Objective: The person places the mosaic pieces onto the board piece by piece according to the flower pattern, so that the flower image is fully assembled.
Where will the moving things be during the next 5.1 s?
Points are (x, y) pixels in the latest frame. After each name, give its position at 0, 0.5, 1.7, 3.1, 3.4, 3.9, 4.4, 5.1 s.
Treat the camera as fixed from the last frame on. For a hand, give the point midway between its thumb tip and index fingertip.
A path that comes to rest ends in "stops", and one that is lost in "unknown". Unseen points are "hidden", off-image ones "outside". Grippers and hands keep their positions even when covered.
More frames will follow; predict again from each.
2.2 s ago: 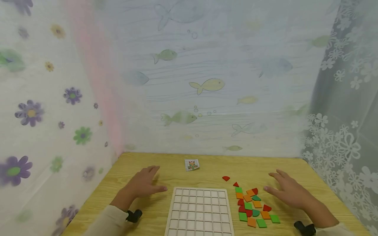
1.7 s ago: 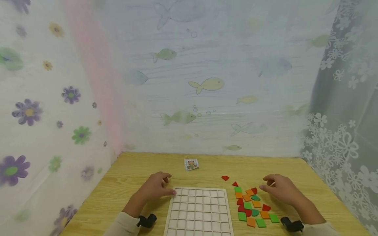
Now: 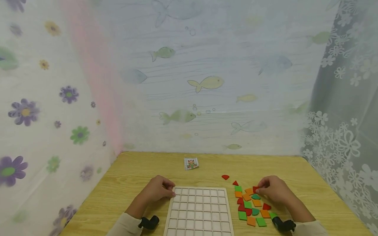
red quarter-circle tile: (255, 189) (255, 186) (238, 168) (218, 175) (214, 179) (210, 187) (207, 194) (206, 196)
right hand: (255, 189) (255, 188) (237, 168) (218, 173) (214, 177) (208, 184) (206, 190) (204, 193)

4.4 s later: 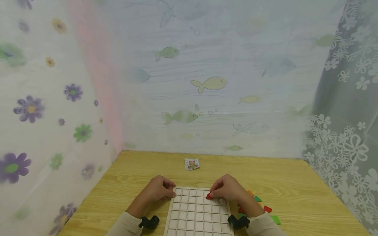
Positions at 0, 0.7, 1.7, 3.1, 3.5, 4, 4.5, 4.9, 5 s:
right hand: (208, 193) (206, 195) (205, 198) (219, 179) (225, 177) (229, 179) (232, 184) stops

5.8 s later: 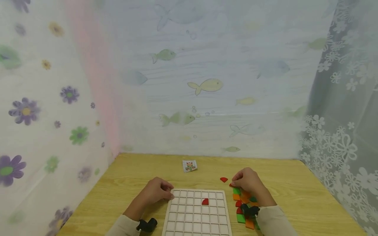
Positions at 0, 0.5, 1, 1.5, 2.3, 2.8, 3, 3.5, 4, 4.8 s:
red triangle tile: (232, 186) (227, 185) (222, 185) (217, 186) (205, 192) (199, 197) stops
right hand: (230, 183) (226, 183) (221, 183) (216, 183) (203, 190) (196, 194) (195, 195) (194, 197) (194, 197) (194, 203)

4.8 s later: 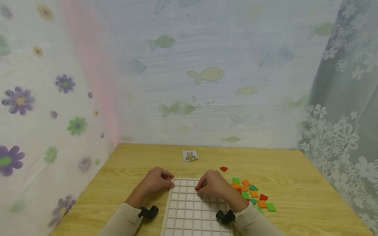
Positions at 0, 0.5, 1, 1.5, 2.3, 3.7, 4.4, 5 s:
right hand: (194, 193) (194, 191) (194, 191) (195, 188) (210, 176) (220, 169) (221, 170) (218, 170)

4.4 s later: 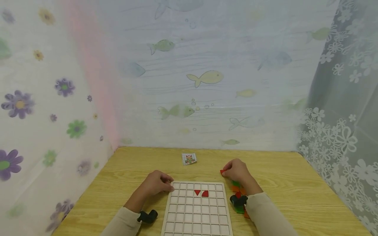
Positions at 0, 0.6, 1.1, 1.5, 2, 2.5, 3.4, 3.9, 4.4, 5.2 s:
red quarter-circle tile: (223, 172) (220, 173) (214, 174) (209, 177) (201, 181) (195, 186) (190, 190) stops
right hand: (221, 173) (218, 172) (213, 174) (207, 177) (200, 181) (194, 185) (190, 191) stops

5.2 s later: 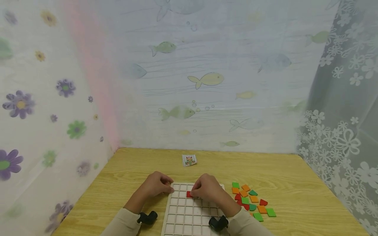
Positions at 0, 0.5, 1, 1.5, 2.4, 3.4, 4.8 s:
orange square tile: (246, 187) (246, 187) (246, 187) (246, 187) (246, 187) (245, 187) (228, 190)
right hand: (188, 194) (195, 192) (209, 190) (230, 183) (243, 187) (242, 188) (223, 192)

